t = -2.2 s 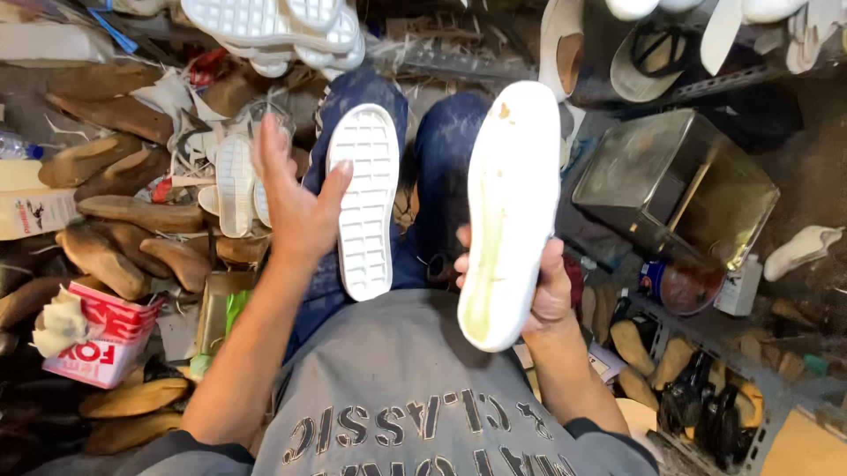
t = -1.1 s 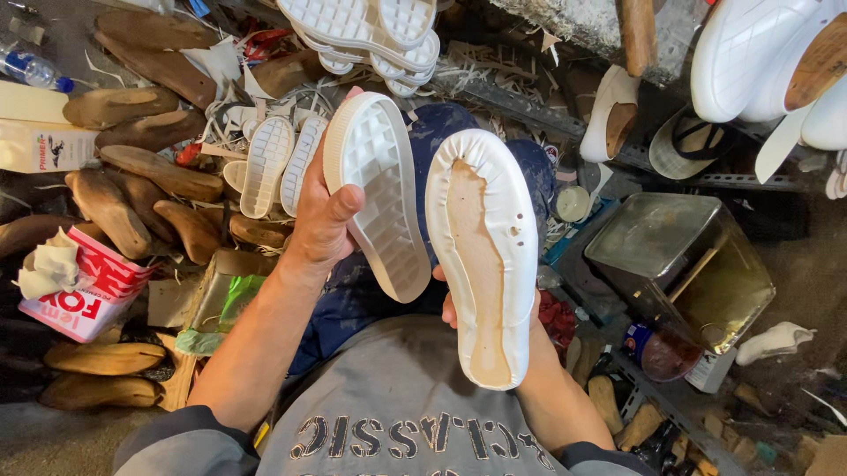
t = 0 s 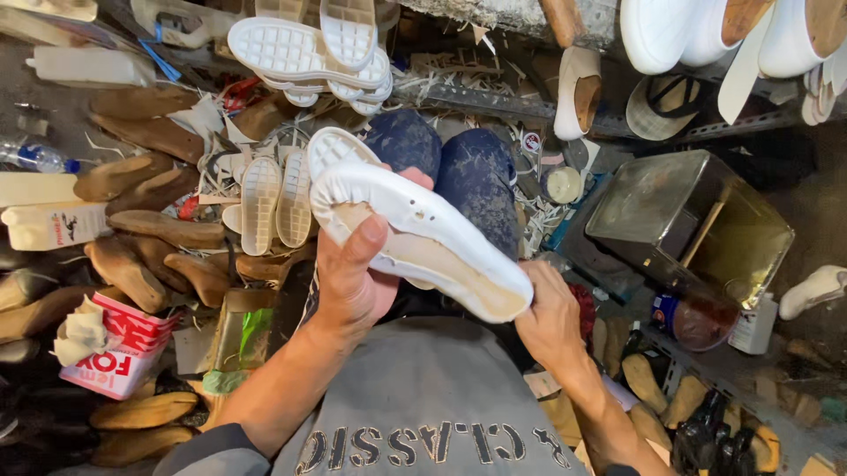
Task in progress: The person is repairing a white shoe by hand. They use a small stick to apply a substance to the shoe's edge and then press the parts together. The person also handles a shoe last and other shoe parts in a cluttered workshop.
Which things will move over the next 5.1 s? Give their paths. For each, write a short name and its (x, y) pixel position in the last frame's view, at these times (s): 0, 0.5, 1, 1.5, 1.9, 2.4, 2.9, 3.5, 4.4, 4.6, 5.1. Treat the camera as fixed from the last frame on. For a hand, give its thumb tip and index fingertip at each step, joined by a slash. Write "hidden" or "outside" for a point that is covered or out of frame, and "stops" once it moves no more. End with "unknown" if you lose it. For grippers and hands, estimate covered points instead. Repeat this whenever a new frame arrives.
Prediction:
white shoe upper on a wooden last: (417, 238) (459, 215) (467, 259) (511, 193) (379, 223) (344, 223) (348, 220) (549, 203) (463, 171) (464, 170) (474, 192)
white rubber sole: (355, 185) (398, 197) (401, 196) (359, 209) (292, 205) (273, 217) (304, 237) (510, 234) (503, 176) (505, 171) (512, 193)
left hand: (387, 228)/(386, 171) (459, 223)/(430, 170) (493, 264)/(479, 171) (333, 188)/(303, 149) (280, 238)/(256, 120) (293, 251)/(265, 135) (322, 251)/(273, 150) (432, 179)/(485, 188) (467, 188)/(449, 128) (470, 194)/(451, 138) (484, 240)/(465, 172)
right hand: (516, 289)/(511, 288) (508, 339)/(513, 335) (492, 336)/(479, 235) (555, 231)/(476, 218) (409, 282)/(426, 229) (393, 283)/(409, 227) (392, 284)/(406, 226) (468, 230)/(507, 196) (512, 159)/(495, 102) (510, 155)/(488, 112) (569, 104)/(483, 77)

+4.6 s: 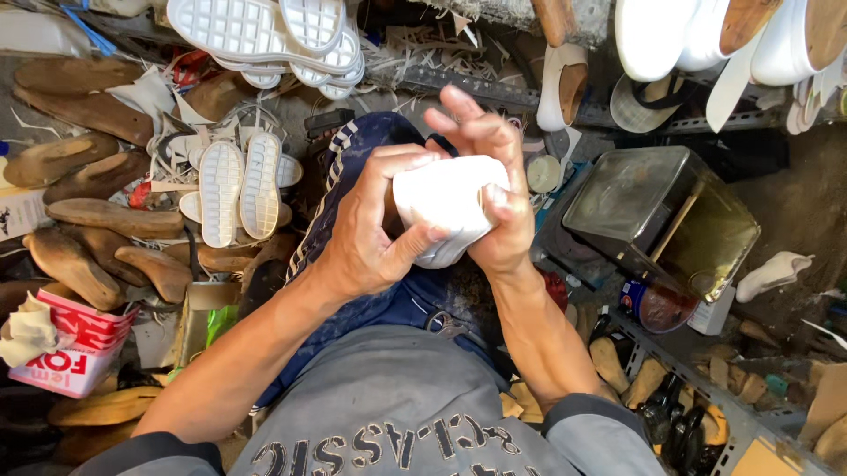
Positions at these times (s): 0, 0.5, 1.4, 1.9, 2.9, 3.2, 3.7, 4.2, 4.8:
white shoe upper on a wooden last: (437, 208) (447, 232) (425, 279) (360, 288) (530, 235) (538, 227) (528, 196) (495, 224) (476, 243)
white rubber sole: (482, 212) (489, 234) (454, 288) (385, 318) (540, 258) (549, 250) (522, 212) (509, 242) (506, 249)
small beige crepe rubber piece: hidden hidden hidden hidden (508, 212) (505, 204) (547, 209) (595, 270) (497, 285)
left hand: (442, 237)/(423, 166) (457, 281)/(438, 205) (390, 261)/(415, 257) (395, 390)/(340, 270) (533, 272)/(531, 198) (542, 264)/(539, 196) (530, 235)/(517, 152) (513, 233)/(478, 119) (477, 279)/(473, 213)
right hand: (487, 198)/(465, 142) (555, 146)/(460, 99) (516, 221)/(450, 164) (433, 314)/(421, 237) (501, 234)/(493, 227) (501, 221)/(506, 207) (557, 223)/(566, 204) (638, 287)/(628, 272) (503, 279)/(503, 271)

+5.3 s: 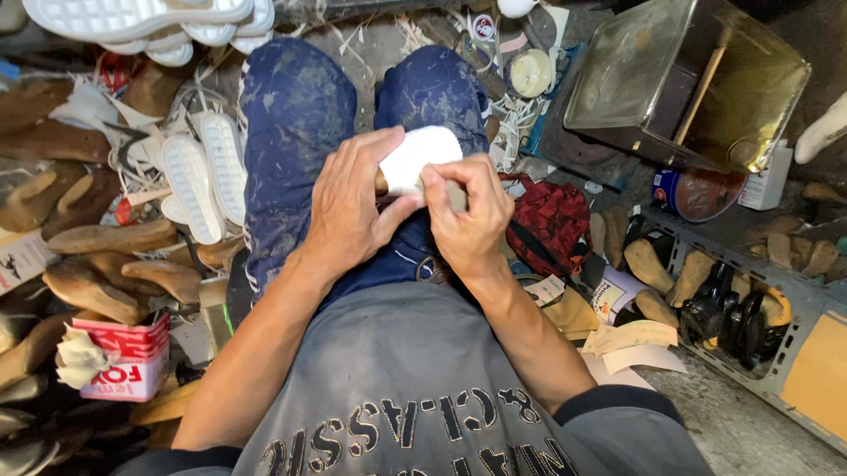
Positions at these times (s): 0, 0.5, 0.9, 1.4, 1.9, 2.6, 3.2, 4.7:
white shoe upper on a wooden last: (413, 161) (411, 161) (405, 162) (410, 166) (401, 167) (405, 164) (404, 161) (390, 194)
white rubber sole: (449, 152) (445, 153) (438, 142) (444, 156) (433, 141) (443, 146) (439, 139) (426, 206)
small beige crepe rubber piece: (454, 196) (453, 200) (434, 178) (449, 203) (437, 173) (421, 161) (408, 150) hidden
left hand: (423, 206)/(399, 146) (421, 207)/(396, 147) (420, 204)/(396, 148) (421, 212)/(398, 153) (423, 208)/(399, 152) (421, 206)/(394, 149) (420, 198)/(395, 147) (340, 147)/(390, 164)
right hand: (429, 171)/(435, 178) (432, 180)/(440, 190) (407, 158)/(415, 166) (431, 190)/(440, 193) (415, 153)/(422, 160) (417, 173)/(419, 169) (405, 166)/(409, 166) (505, 201)/(517, 168)

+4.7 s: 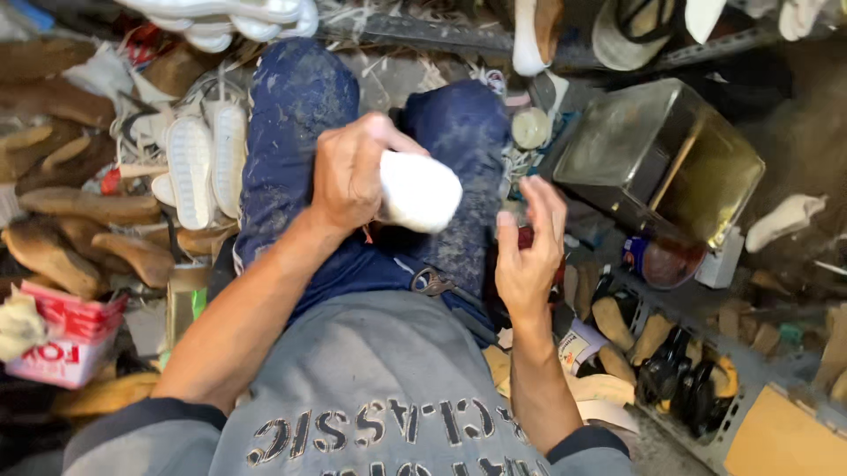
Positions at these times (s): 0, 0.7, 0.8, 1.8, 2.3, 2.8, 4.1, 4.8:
white shoe upper on a wooden last: (413, 189) (359, 334) (356, 331) (362, 302) (424, 352) hidden (275, 404) (297, 404)
white rubber sole: (443, 205) (377, 401) (375, 399) (376, 352) (473, 368) hidden (295, 464) outside
left hand: (380, 136)/(417, 163) (414, 320)/(410, 350) (414, 316)/(412, 346) (388, 229)/(401, 286) (326, 324)/(429, 312) unknown
right hand: (509, 218)/(524, 190) (408, 384)/(393, 273) (401, 387)/(387, 274) (463, 259)/(460, 250) (487, 463)/(478, 325) (553, 449)/(572, 401) (377, 335)/(374, 326) (437, 302)/(362, 255)

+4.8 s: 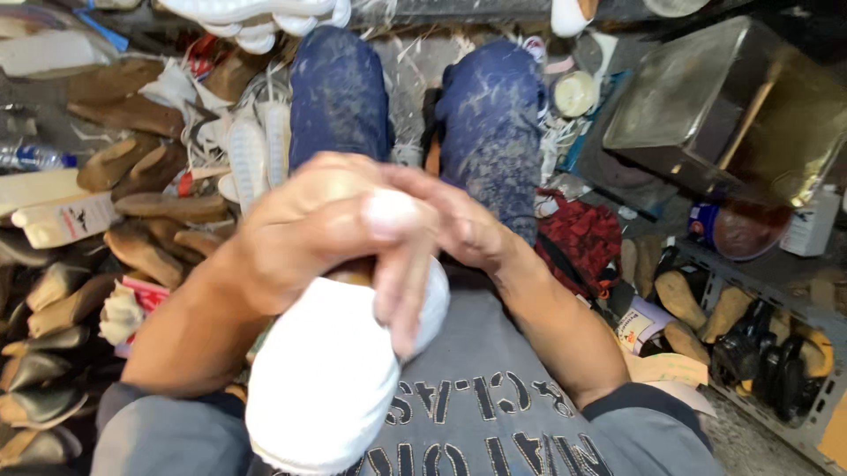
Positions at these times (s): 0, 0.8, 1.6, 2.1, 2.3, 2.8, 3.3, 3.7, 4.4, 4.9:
white shoe upper on a wooden last: (341, 344) (595, 175) (613, 221) (473, 245) (423, 250) (392, 261) (394, 261) (421, 266) (408, 238) (430, 235)
white rubber sole: (364, 410) (551, 190) (618, 227) (453, 282) (400, 285) (372, 298) (369, 298) (402, 309) (425, 285) (448, 278)
left hand: (403, 212)/(396, 311) (467, 90)/(438, 46) (498, 85)/(477, 46) (492, 310)/(481, 199) (447, 306)/(417, 227) (424, 303)/(382, 238) (428, 303)/(380, 242) (453, 314)/(415, 257) (427, 298)/(374, 204) (442, 320)/(421, 187)
right hand: (468, 259)/(397, 224) (615, 188)/(621, 144) (575, 262)/(573, 207) (542, 259)/(540, 160) (480, 239)/(458, 168) (408, 276)/(417, 219) (468, 215)/(430, 204) (410, 262)/(430, 246) (469, 218)/(394, 180) (485, 281)/(464, 189)

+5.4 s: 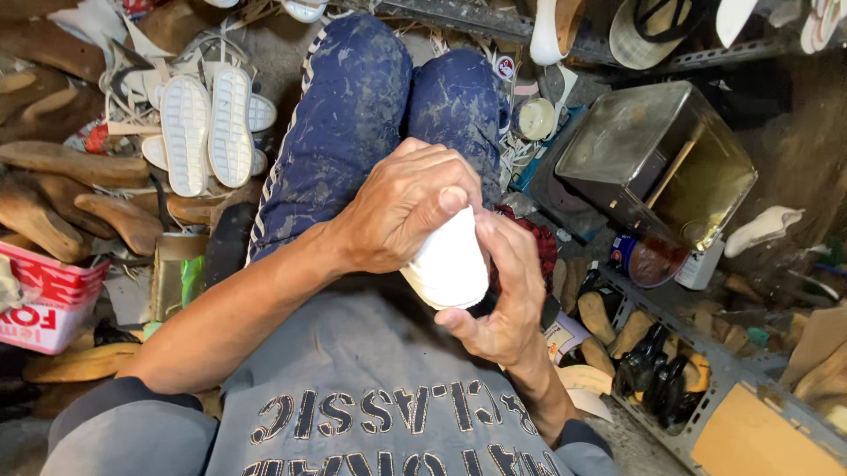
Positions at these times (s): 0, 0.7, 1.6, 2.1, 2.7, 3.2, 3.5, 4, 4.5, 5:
white shoe upper on a wooden last: (443, 249) (435, 244) (436, 241) (400, 211) (431, 157) (431, 174) (410, 215) (390, 234) (399, 132) (381, 140)
white rubber sole: (447, 295) (437, 291) (439, 286) (408, 261) (471, 182) (470, 189) (428, 274) (400, 293) (402, 175) (384, 182)
left hand: (456, 200)/(470, 216) (446, 175)/(459, 215) (440, 170)/(451, 208) (386, 122)/(427, 179) (429, 149)/(428, 97) (438, 190)/(423, 124) (380, 143)/(435, 182) (406, 157)/(419, 225) (345, 234)/(331, 135) (370, 211)/(325, 140)
right hand: (446, 323)/(486, 236) (544, 214)/(545, 199) (456, 249)/(464, 179) (453, 230)/(453, 190) (495, 175)/(476, 93) (519, 129)/(450, 100) (531, 286)/(545, 171) (385, 304)/(493, 167) (440, 193)/(462, 109) (400, 198)/(447, 101)

